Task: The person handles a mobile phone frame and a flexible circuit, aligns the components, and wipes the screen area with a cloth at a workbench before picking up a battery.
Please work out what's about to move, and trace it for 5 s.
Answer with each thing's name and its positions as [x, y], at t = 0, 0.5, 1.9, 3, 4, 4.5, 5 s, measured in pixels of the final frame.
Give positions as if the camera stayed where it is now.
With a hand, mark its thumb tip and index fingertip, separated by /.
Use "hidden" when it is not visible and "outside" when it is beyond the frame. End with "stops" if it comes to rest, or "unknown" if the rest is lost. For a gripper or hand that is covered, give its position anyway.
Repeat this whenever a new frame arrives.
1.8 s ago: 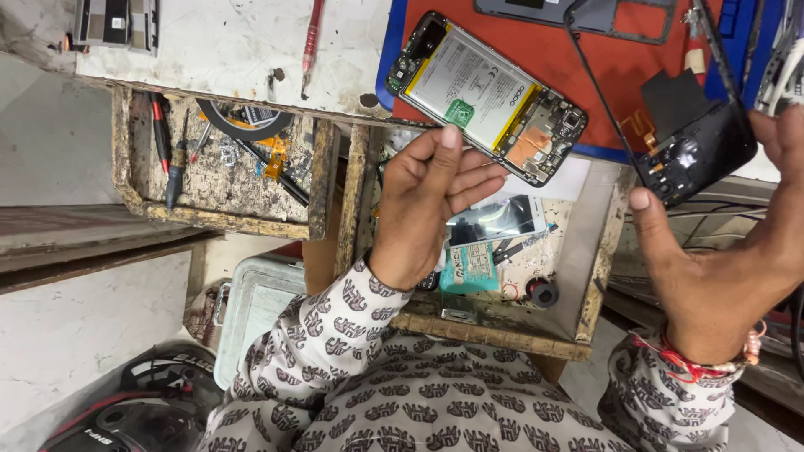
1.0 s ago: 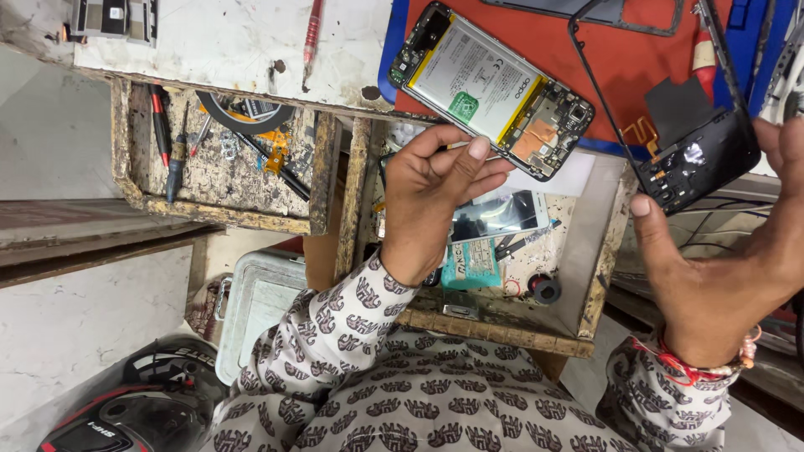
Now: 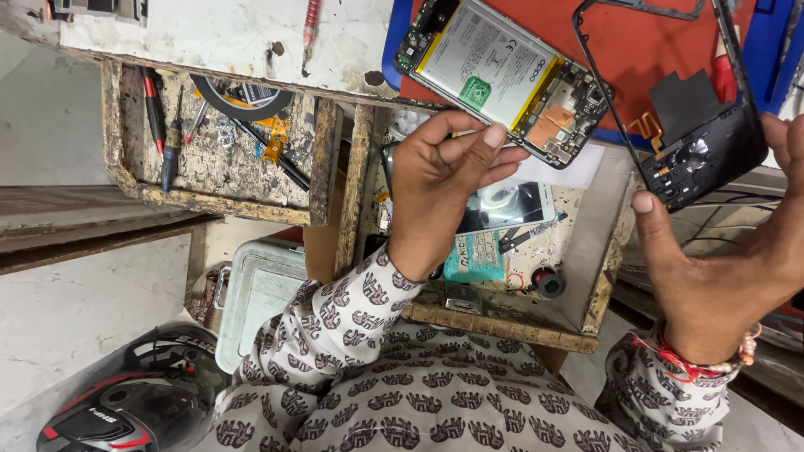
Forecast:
black phone frame: [672, 92] [667, 95] [664, 99] [557, 153] [548, 171] [545, 173] [586, 173]
left hand: [496, 135]/[497, 135] [500, 140]/[499, 133] [490, 130]/[498, 125] [524, 242]/[540, 209] [524, 256]/[541, 211] [527, 262]/[541, 215] [520, 243]/[533, 219]
right hand: [648, 208]/[781, 155] [642, 202]/[758, 157] [638, 208]/[769, 160] [576, 231]/[710, 168] [565, 262]/[756, 188] [563, 269]/[748, 191] [609, 258]/outside

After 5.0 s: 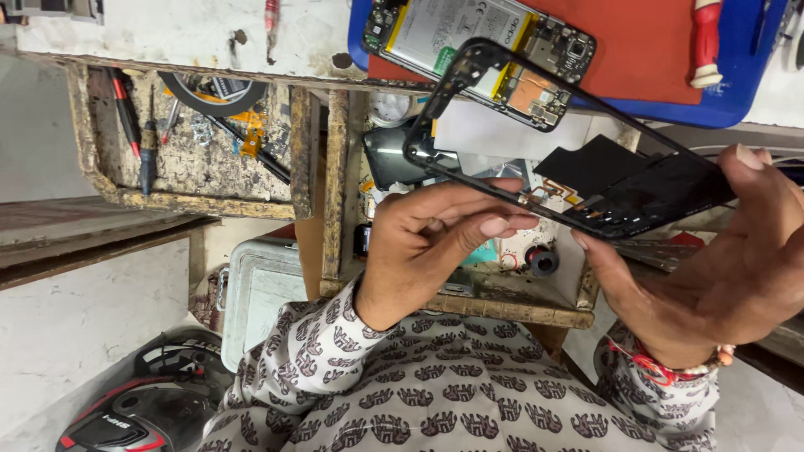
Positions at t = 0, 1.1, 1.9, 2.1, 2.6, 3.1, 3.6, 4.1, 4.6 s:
black phone frame: [559, 144] [526, 150] [541, 139] [535, 134] [534, 142] [566, 142] [467, 200] [446, 200] [451, 206]
left hand: [496, 225]/[508, 199] [516, 231]/[515, 197] [531, 244]/[536, 231] [532, 252]/[526, 233] [538, 256]/[538, 227] [502, 222]/[498, 160] [428, 289]/[415, 98] [442, 279]/[430, 109] [446, 280]/[442, 123]
right hand: [595, 232]/outside [595, 238]/[734, 202] [574, 244]/outside [573, 242]/outside [577, 253]/outside [679, 191]/[592, 210] [540, 307]/[715, 153] outside outside

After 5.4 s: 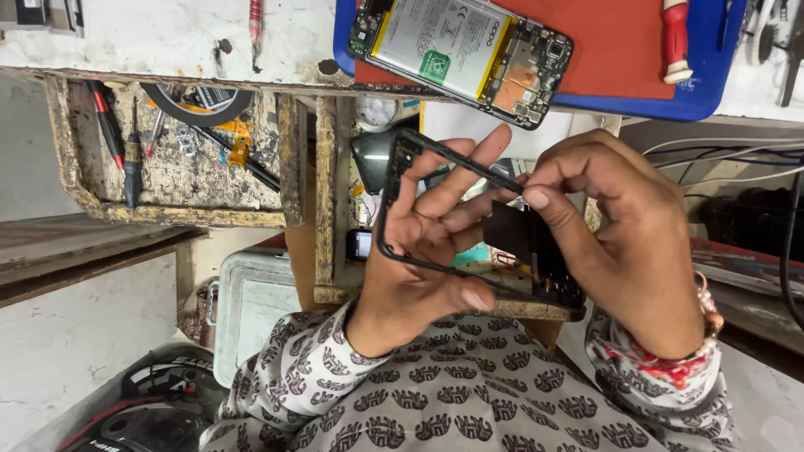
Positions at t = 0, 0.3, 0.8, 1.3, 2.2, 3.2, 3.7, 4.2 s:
left hand: [481, 303]/[460, 147] [505, 317]/[466, 147] [503, 326]/[471, 150] [479, 280]/[470, 157] [441, 246]/[460, 154] [446, 262]/[460, 156] [489, 308]/[471, 163] [495, 311]/[469, 163]
right hand: [530, 191]/[539, 181] [518, 194]/[532, 182] [513, 192]/[530, 178] [524, 197]/[519, 184] [538, 195]/[524, 180] [526, 205]/[519, 187] [526, 206]/[527, 188] [528, 203]/[531, 189]

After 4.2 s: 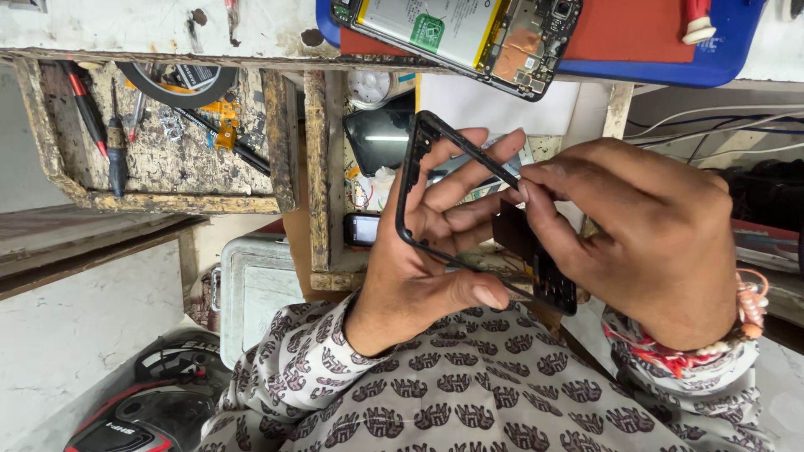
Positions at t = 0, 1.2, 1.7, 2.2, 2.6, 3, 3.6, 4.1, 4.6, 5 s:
black phone frame: [484, 211] [479, 213] [472, 213] [469, 214] [456, 211] [467, 213] [522, 158] outside outside outside
left hand: [499, 302]/[471, 140] [465, 264]/[462, 137] [444, 247]/[459, 136] [435, 240]/[455, 135] [436, 264]/[440, 127] [450, 276]/[441, 132] [479, 271]/[468, 141] [485, 247]/[481, 200] [482, 250]/[482, 209] [473, 239]/[474, 201]
right hand: [535, 183]/[539, 167] [542, 180]/[548, 163] [544, 182]/[549, 162] [545, 179]/[550, 163] [538, 259]/[546, 194] [532, 321]/[539, 193] [558, 263]/[615, 126] [588, 12]/outside outside [579, 35]/outside

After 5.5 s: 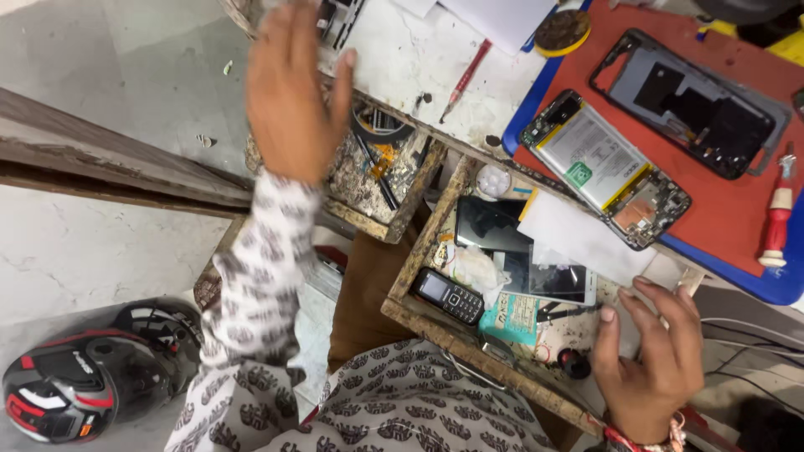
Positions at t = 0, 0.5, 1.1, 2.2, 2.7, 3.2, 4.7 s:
silver and black phone back plate: [337, 21] [386, 25] [377, 27] hidden hidden hidden hidden
crumpled white tissue: [477, 270] [477, 270] [477, 270] [477, 270] [477, 270] [477, 270] [460, 342]
white paper sheet: [588, 239] [588, 239] [588, 239] [588, 239] [588, 239] [588, 239] [573, 248]
left hand: [349, 52]/[311, 10] [407, 102]/[382, 49] [378, 96]/[365, 52] [369, 66]/[350, 31] unknown
right hand: [615, 312]/[624, 301] [606, 303]/[615, 293] [606, 301]/[614, 290] [614, 309]/[617, 299] [621, 317]/[616, 311] [623, 323]/[618, 319] [571, 299]/[591, 259]

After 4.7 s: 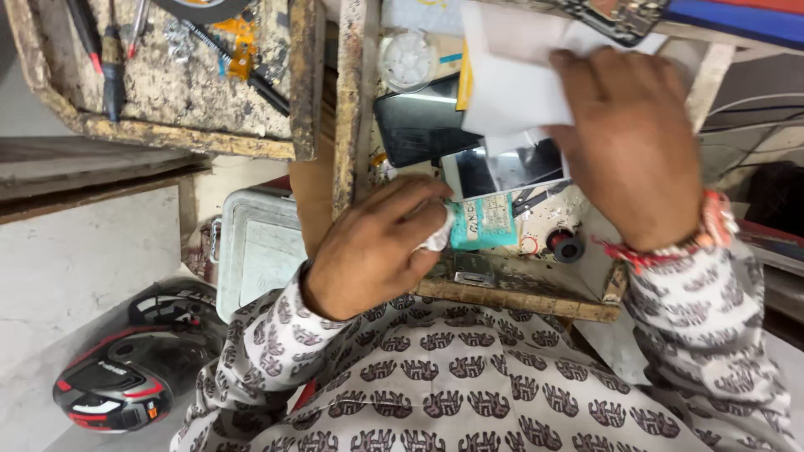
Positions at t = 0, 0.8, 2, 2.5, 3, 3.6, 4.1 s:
crumpled white tissue: [436, 231] [381, 168] [534, 101] [492, 138] [389, 119] [376, 133] [356, 121]
white paper sheet: [534, 56] [680, 168] [584, 100] [637, 161] [583, 94] hidden hidden
translucent plastic sheets: [509, 100] [509, 100] [509, 100] [509, 100] [509, 100] [518, 92] [530, 107]
left hand: [424, 234]/[436, 216] [393, 187]/[370, 128] [342, 88]/[340, 78] [419, 165]/[417, 134] [344, 112]/[320, 104] [315, 102]/[283, 92] [324, 119]/[330, 121]
right hand: [549, 128]/[560, 60] [693, 202]/[718, 125] [610, 143]/[592, 88] [556, 166]/[553, 141] [556, 139]/[600, 86] [518, 163]/[516, 154] [559, 130]/[553, 106]

